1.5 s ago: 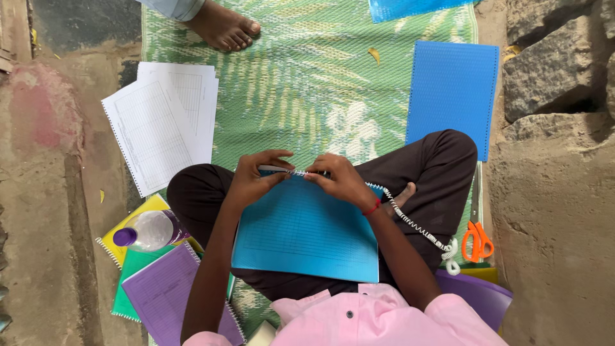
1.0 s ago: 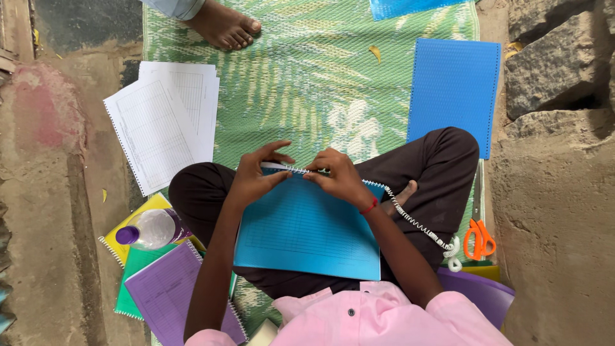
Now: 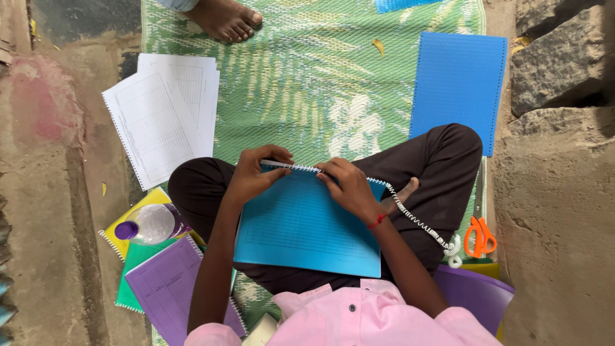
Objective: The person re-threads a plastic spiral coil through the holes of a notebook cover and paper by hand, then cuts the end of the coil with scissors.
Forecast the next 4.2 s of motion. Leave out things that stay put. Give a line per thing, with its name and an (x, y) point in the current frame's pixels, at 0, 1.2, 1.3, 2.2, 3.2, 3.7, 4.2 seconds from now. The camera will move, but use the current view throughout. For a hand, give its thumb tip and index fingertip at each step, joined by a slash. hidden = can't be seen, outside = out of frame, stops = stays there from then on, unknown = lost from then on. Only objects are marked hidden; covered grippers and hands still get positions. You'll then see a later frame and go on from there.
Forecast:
teal-blue covered notebook: (308, 222) (308, 226) (309, 226) (312, 223) (320, 229) (323, 232) (324, 232)
left hand: (290, 172)/(291, 155) (290, 173)/(291, 152) (293, 173)/(290, 150) (287, 170)/(284, 163) (304, 172)/(301, 164) (302, 191)/(300, 177) (301, 188)/(300, 176)
right hand: (318, 176)/(317, 168) (302, 177)/(305, 168) (301, 177)/(306, 166) (296, 172)/(298, 164) (306, 174)/(313, 167) (309, 189)/(311, 180) (314, 186)/(315, 175)

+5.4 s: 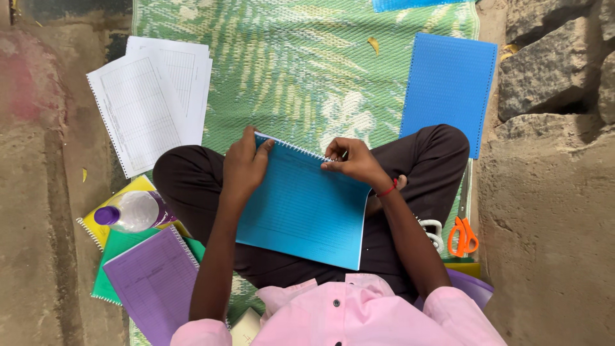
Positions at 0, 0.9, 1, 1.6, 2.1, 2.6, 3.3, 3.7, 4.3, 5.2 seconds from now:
white plastic spiral coil: (325, 159) (322, 157) (315, 155) (387, 187) (382, 187) (382, 188) (381, 187) (385, 187) (387, 193) (310, 159)
left hand: (272, 139)/(259, 133) (279, 148)/(267, 141) (280, 148)/(271, 140) (282, 150)/(275, 140) (274, 150)/(270, 141) (276, 149)/(270, 140) (273, 154)/(270, 147) (278, 155)/(275, 149) (289, 152)/(278, 145) (287, 157)/(285, 132)
right hand: (321, 166)/(326, 157) (319, 162)/(323, 159) (318, 161)/(314, 154) (297, 144)/(295, 143) (286, 147)/(286, 142) (287, 150)/(288, 144) (284, 153)/(285, 145) (291, 157)/(288, 149) (289, 152)/(299, 148) (312, 167)/(306, 155)

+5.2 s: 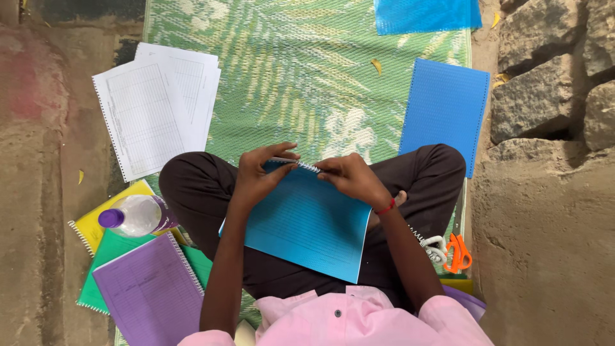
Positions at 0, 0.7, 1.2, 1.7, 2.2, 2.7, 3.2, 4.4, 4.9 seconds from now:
white plastic spiral coil: (315, 169) (323, 169) (329, 172) (318, 169) (389, 202) (387, 201) (388, 201) (389, 203) (393, 205)
left hand: (295, 166)/(295, 142) (297, 165)/(295, 137) (297, 166)/(294, 138) (297, 166)/(295, 138) (296, 166)/(295, 136) (296, 167)/(294, 136) (301, 168)/(296, 133) (301, 165)/(300, 145) (290, 167)/(296, 164)
right hand: (318, 177)/(311, 166) (326, 177)/(326, 163) (334, 181)/(328, 167) (320, 175)/(316, 166) (303, 169)/(304, 160) (302, 168)/(304, 162) (307, 168)/(304, 160) (306, 168)/(308, 164) (303, 170)/(306, 165)

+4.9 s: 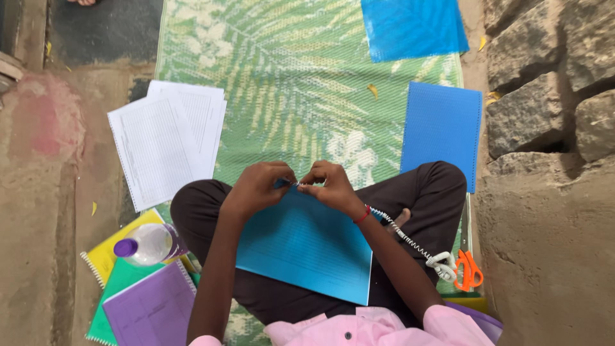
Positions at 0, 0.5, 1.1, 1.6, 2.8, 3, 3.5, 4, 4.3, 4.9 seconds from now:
teal-blue covered notebook: (304, 243) (306, 242) (307, 234) (307, 232) (306, 230) (305, 228) (308, 228) (310, 225) stops
white plastic spiral coil: (388, 219) (392, 219) (396, 219) (397, 219) (394, 217) (395, 215) (397, 216) (398, 219) (314, 175) (336, 186)
left hand: (286, 188)/(292, 184) (294, 178)/(292, 174) (295, 175)/(297, 170) (294, 175)/(299, 170) (300, 175)/(296, 166) (300, 173)/(296, 167) (302, 171)/(300, 165) (305, 170)/(295, 168) (302, 172)/(299, 169) (303, 170)/(305, 163)
right hand: (300, 190)/(303, 185) (303, 183)/(306, 181) (302, 177)/(309, 176) (303, 178)/(309, 175) (306, 178)/(310, 173) (312, 174)/(310, 158) (303, 179)/(311, 174) (313, 181)/(315, 176) (316, 178)/(323, 180) (339, 192)/(336, 183)

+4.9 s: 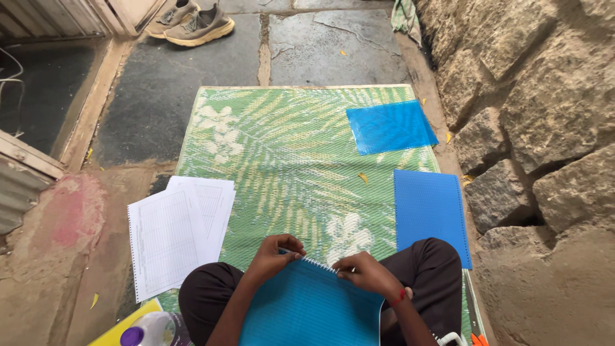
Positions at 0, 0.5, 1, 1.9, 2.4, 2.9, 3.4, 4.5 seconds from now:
white plastic spiral coil: (332, 270) (343, 275) (338, 274) (336, 271) (329, 269) (391, 297) stops
right hand: (335, 276)/(332, 267) (350, 277)/(345, 270) (344, 281)/(343, 270) (346, 279)/(343, 270) (334, 273)/(334, 273) (322, 271)/(326, 270) (314, 269)/(315, 265) (303, 263)/(304, 257)

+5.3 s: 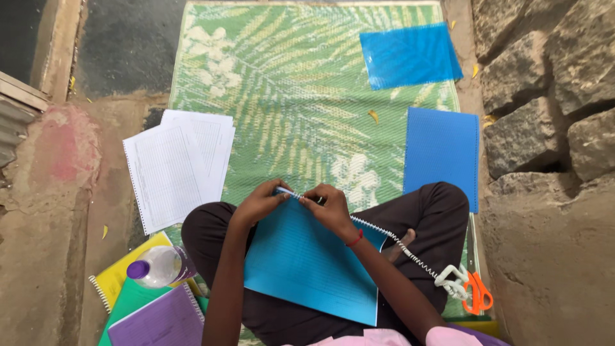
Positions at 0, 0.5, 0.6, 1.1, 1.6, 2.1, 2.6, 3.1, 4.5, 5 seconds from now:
teal-blue covered notebook: (311, 261) (310, 262) (309, 261) (311, 259) (313, 259) (312, 260) (314, 260) (328, 268) (313, 252) (313, 241)
white plastic spiral coil: (389, 235) (391, 239) (390, 237) (326, 210) (345, 217) (359, 222) (365, 222) (375, 230) (428, 261) hidden
left hand: (288, 195)/(289, 195) (296, 199)/(297, 196) (296, 199)/(297, 194) (297, 203)/(300, 190) (298, 202)/(300, 187) (299, 202)/(302, 188) (296, 199)/(297, 187) (362, 231)/(356, 222) (384, 225)/(381, 223) (367, 197)/(367, 197)
right hand: (302, 200)/(304, 196) (299, 203)/(304, 201) (306, 205)/(305, 200) (331, 215)/(330, 210) (353, 225)/(347, 216) (365, 230)/(361, 221) (372, 231)/(368, 222) (381, 238)/(377, 227) (503, 324)/(502, 312) unknown

